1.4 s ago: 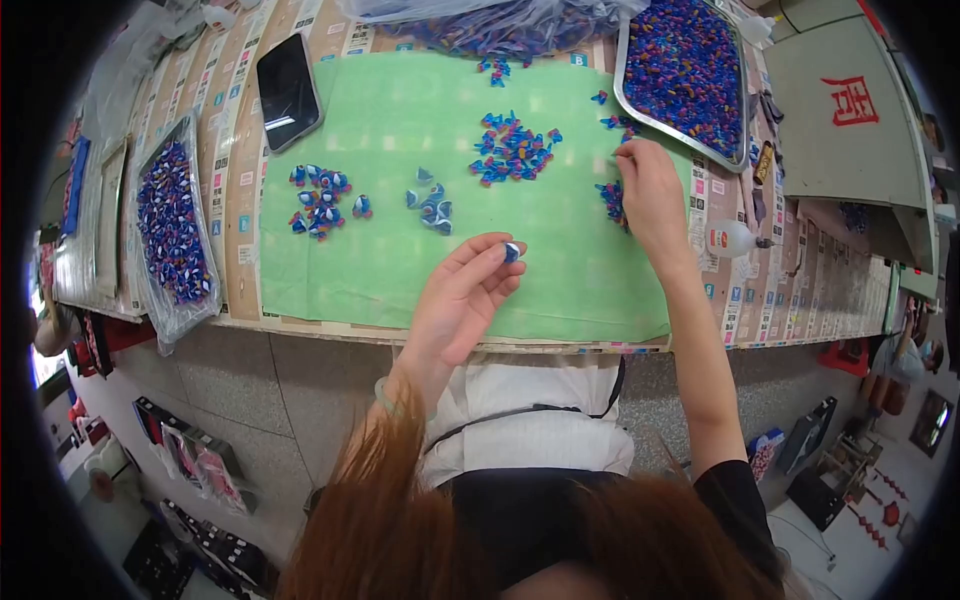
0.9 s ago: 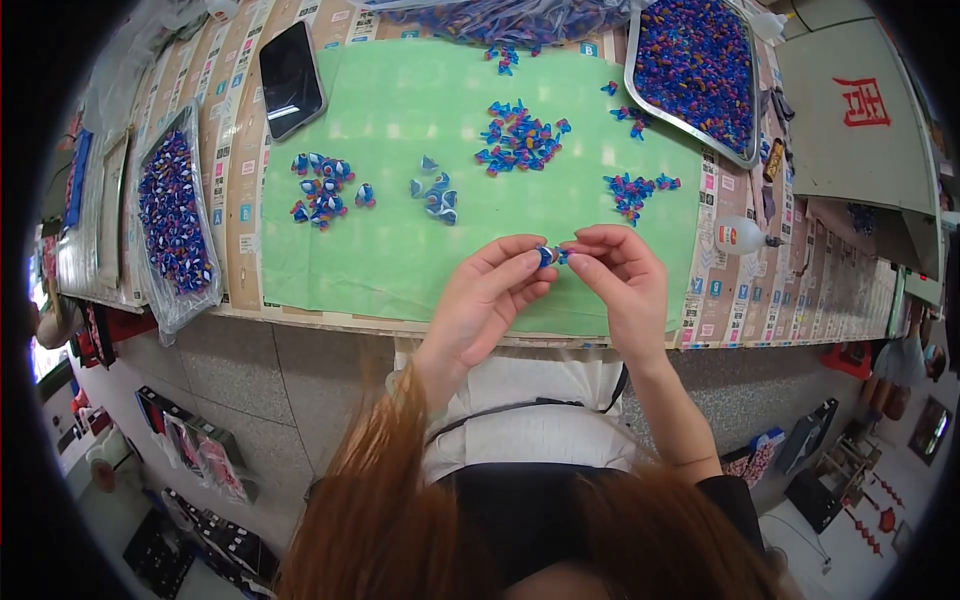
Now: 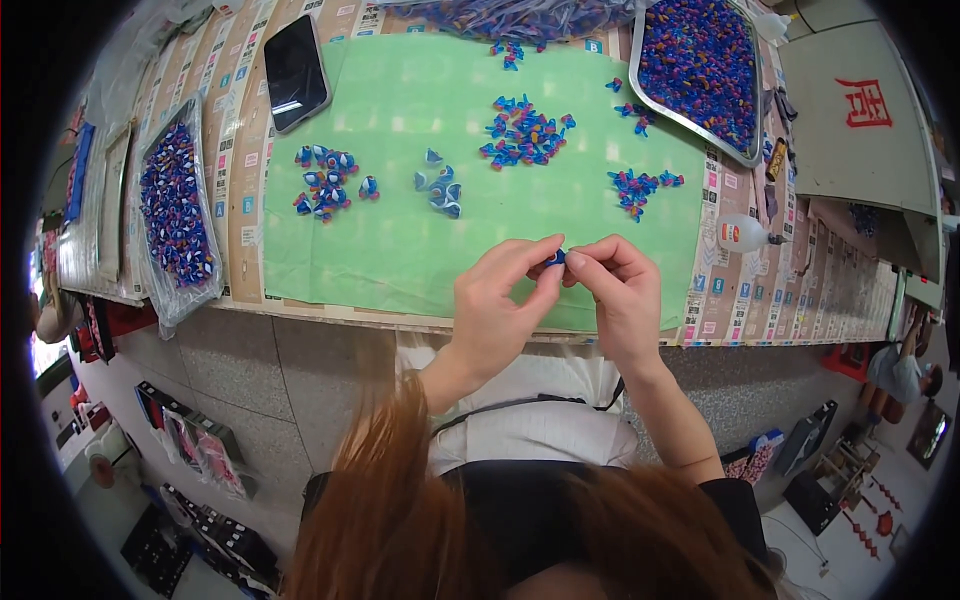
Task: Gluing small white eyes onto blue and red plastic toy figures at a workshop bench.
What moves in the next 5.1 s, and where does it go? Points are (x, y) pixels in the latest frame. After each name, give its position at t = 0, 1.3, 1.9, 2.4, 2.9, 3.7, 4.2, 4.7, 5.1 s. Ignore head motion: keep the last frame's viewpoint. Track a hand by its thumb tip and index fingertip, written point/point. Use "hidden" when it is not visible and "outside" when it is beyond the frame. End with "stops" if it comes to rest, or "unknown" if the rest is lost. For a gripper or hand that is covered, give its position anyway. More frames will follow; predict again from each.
blue and white toy fish body: (554, 259) (574, 263) (576, 267) (578, 268) (577, 260) stops
small blue and red plastic fin: (562, 256) (584, 267) (587, 272) (588, 273) (585, 269) stops
right hand: (577, 260)/(576, 259) (594, 273)/(589, 260) (595, 284)/(591, 268) (593, 287)/(591, 275) (582, 283)/(593, 264) (590, 277)/(596, 262) (587, 277)/(592, 263) (586, 278)/(591, 264) (597, 281)/(615, 248)

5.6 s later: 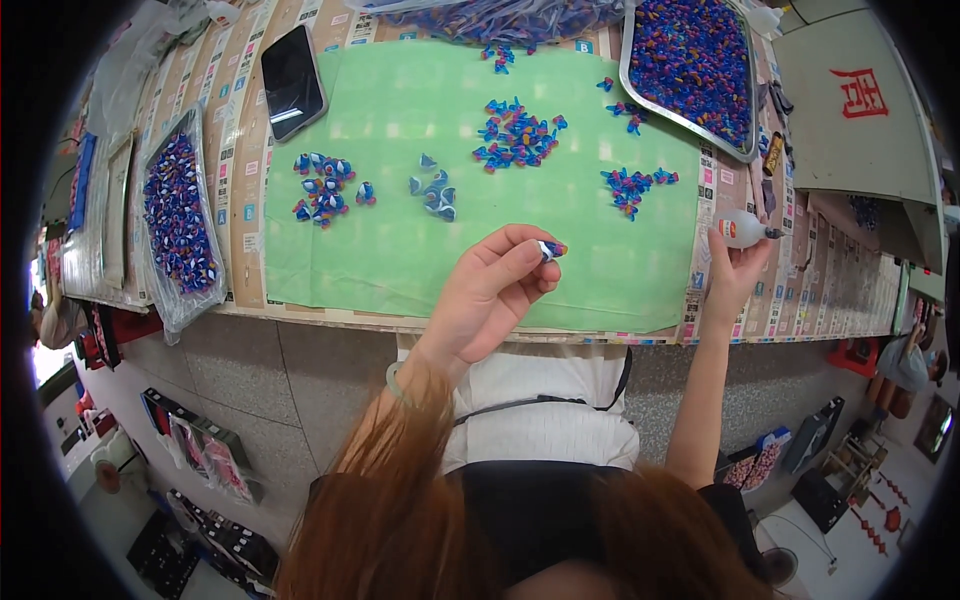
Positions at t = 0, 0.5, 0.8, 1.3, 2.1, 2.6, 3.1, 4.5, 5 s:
white squeeze glue bottle: (739, 229) (684, 248) (642, 250) (658, 271) (641, 279) (745, 242) stops
blue and white toy fish body: (546, 249) (539, 236) (535, 236) (536, 244) (532, 244) (529, 244) (544, 250) hidden (514, 230)
small blue and red plastic fin: (559, 249) (554, 237) (548, 240) (549, 250) (543, 252) (539, 253) (556, 259) hidden (525, 235)
small blue and red plastic fin: hidden hidden hidden hidden hidden hidden hidden (550, 122) (571, 213)
left hand: (529, 246)/(542, 233) (518, 233)/(534, 222) stops
right hand: (725, 230)/(760, 218) (685, 261)/(690, 233) (651, 269)/(653, 230) (657, 286)/(681, 252) (635, 291)/(666, 267) (744, 248)/(757, 239) (623, 276)/(636, 251) (566, 115)/(573, 107) (589, 214)/(578, 203)

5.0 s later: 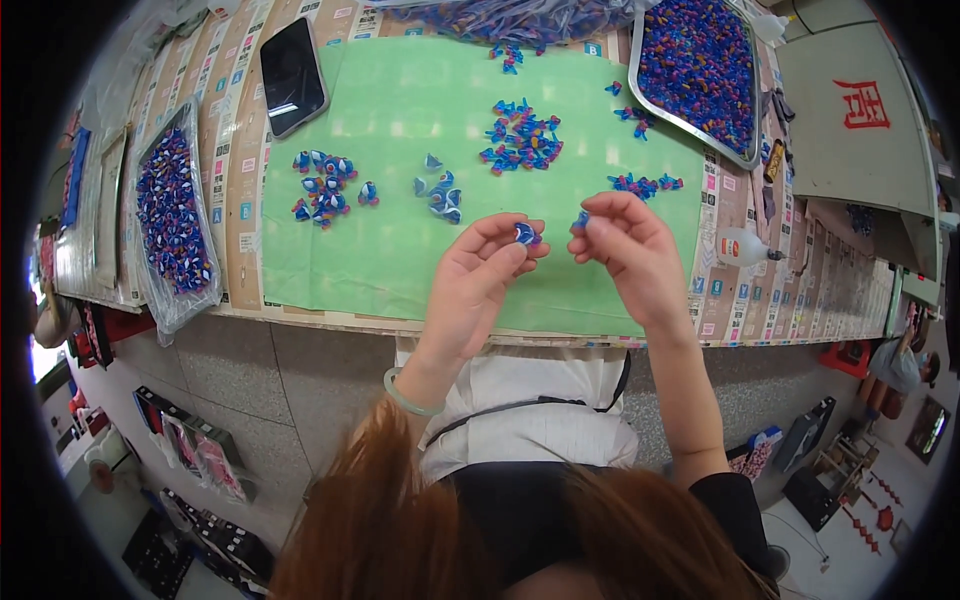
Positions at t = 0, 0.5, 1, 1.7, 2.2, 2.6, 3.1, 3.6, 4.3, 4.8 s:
blue and white toy fish body: (525, 234) (555, 259) (555, 269) (564, 263) (566, 260) (562, 277) (563, 282) (563, 286) (579, 270) (352, 207)
small blue and red plastic fin: (535, 240) hidden hidden (574, 247) (563, 274) (555, 293) (555, 298) (554, 300) hidden hidden
small blue and red plastic fin: (582, 219) (568, 261) (563, 271) (571, 271) (574, 260) (571, 278) (574, 280) (572, 283) (588, 273) hidden
left hand: (516, 248)/(524, 219) (547, 276)/(551, 240) (540, 284)/(555, 251) (548, 276)/(552, 251) (555, 276)/(560, 242) (543, 267)/(553, 263) (546, 266)/(549, 272) (547, 266)/(551, 276) (574, 289)/(580, 246) (370, 215)/(355, 200)
right hand: (600, 220)/(588, 209) (587, 261)/(580, 250) (580, 267)/(579, 268) (579, 279)/(586, 272) (589, 268)/(584, 258) (581, 290)/(579, 272) (579, 292)/(578, 275) unknown

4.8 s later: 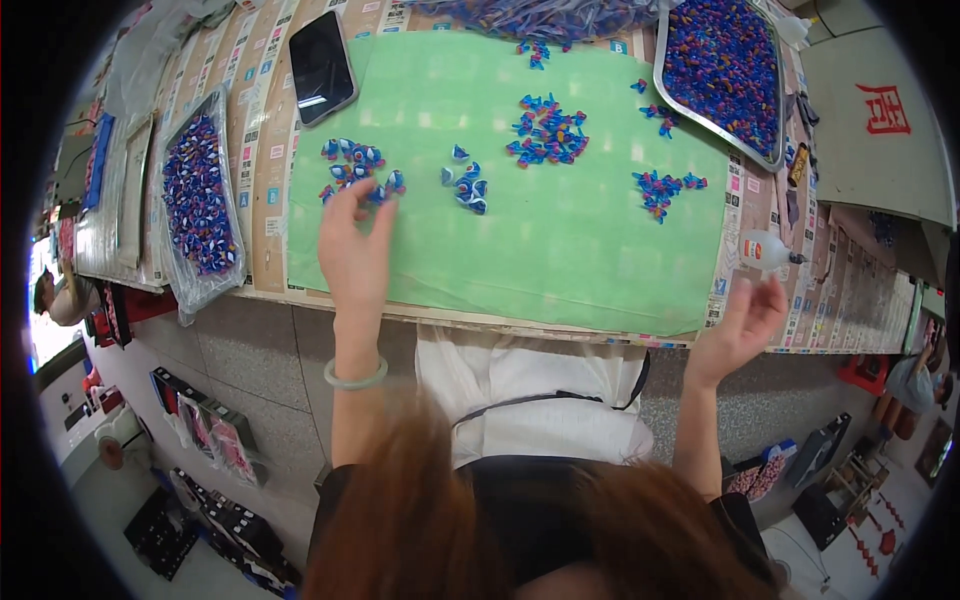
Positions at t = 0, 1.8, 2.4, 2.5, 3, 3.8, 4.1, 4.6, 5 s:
white squeeze glue bottle: (763, 250) (674, 294) (777, 235) (779, 236) (773, 230) stops
blue and white toy fish body: (447, 177) (565, 243) (559, 235) (555, 236) (550, 234) (566, 247) (580, 248) (588, 250) (585, 255)
small blue and red plastic fin: hidden hidden hidden hidden hidden (660, 218) (623, 242) (593, 256) (593, 254)
left hand: (393, 203)/(379, 188) (545, 239)/(561, 225) (540, 235)/(552, 221) (536, 235)/(548, 221) (531, 230)/(542, 218) (545, 243)/(556, 232) (562, 245)/(573, 233) (573, 256)/(582, 240) (584, 269)/(587, 236)
right hand: (738, 284)/(760, 272) (646, 312)/(684, 285) (776, 242)/(790, 237) (784, 244)/(786, 233) (770, 235)/(795, 235) (666, 227)/(664, 215) (635, 249)/(626, 238) (604, 262)/(600, 252) (609, 257)/(598, 251)

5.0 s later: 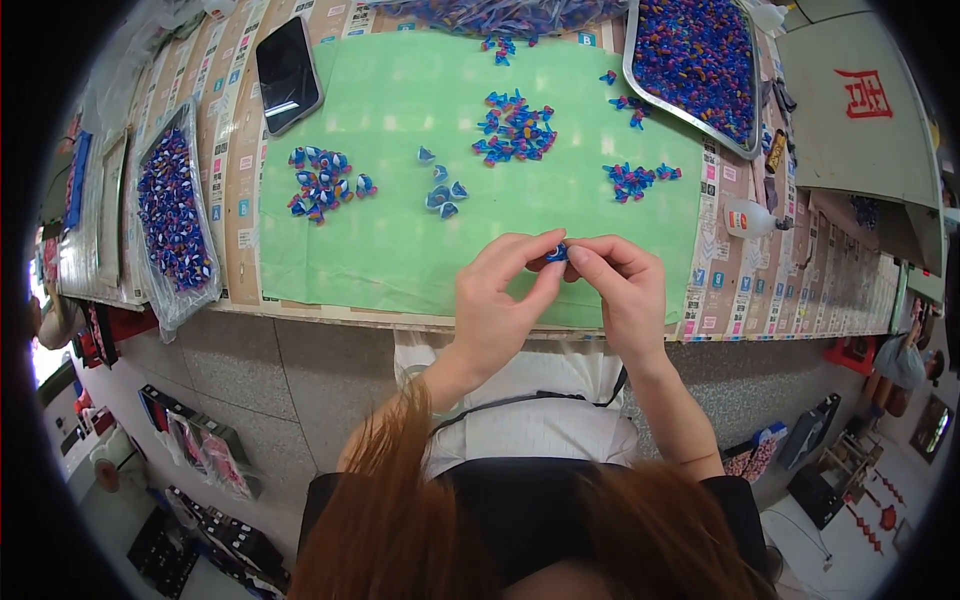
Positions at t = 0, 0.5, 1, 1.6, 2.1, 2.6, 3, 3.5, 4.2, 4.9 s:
white squeeze glue bottle: (749, 219) (749, 219) (749, 219) (749, 219) (749, 219) (749, 219) (749, 219) (749, 242) (657, 283) (730, 249)
blue and white toy fish body: (555, 253) (561, 252) (568, 260) (572, 271) (573, 277) (576, 277) (560, 257) (544, 242) (544, 247) (537, 239)
small blue and red plastic fin: (564, 252) (570, 252) (578, 264) (583, 274) (585, 282) (587, 282) (576, 260) (558, 245) (555, 253) (549, 242)
left hand: (555, 267)/(557, 233) (557, 268)/(561, 233) (565, 274)/(565, 240) (561, 275)/(569, 254) (563, 281)/(571, 269) (565, 282)/(574, 268) (552, 259)/(563, 239) (529, 238)/(545, 226) (527, 240)/(541, 230) (522, 237)/(535, 225)
right hand: (581, 254)/(569, 248) (588, 250)/(577, 245) (591, 262)/(586, 253) (592, 284)/(591, 274) (588, 290)/(593, 283) (589, 287)/(597, 279) (763, 251)/(797, 251) (751, 247)/(749, 225) (638, 300)/(678, 274) (725, 260)/(730, 248)

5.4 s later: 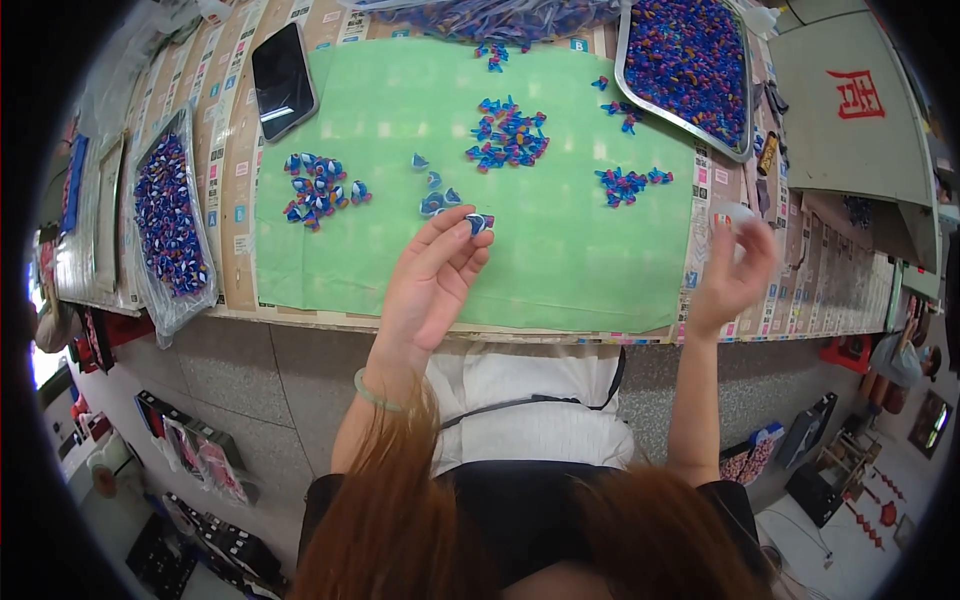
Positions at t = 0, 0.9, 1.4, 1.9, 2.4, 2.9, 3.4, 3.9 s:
blue and white toy fish body: (474, 223) (495, 227) (532, 245) (535, 251) (534, 254) (547, 253) (546, 261) (508, 269)
small blue and red plastic fin: (487, 222) (511, 224) (543, 235) (541, 239) (548, 239) (556, 238) (532, 264) (510, 287)
small blue and red plastic fin: hidden (554, 197) (542, 251) (542, 262) (543, 265) (559, 260) (560, 259) (521, 270)
left hand: (459, 229)/(468, 211) (480, 231)/(490, 215) (518, 249)/(524, 231) (520, 258)/(529, 241) (527, 268)/(531, 243) (528, 269)/(536, 247) (523, 256)/(543, 241) (488, 258)/(507, 254)
right hand: (713, 223)/(739, 215) (568, 200)/(557, 193) (558, 249)/(554, 245) (556, 255)/(555, 253) (557, 255)/(557, 256) (561, 266)/(574, 255) (579, 245)/(575, 260) (540, 263)/(537, 270)

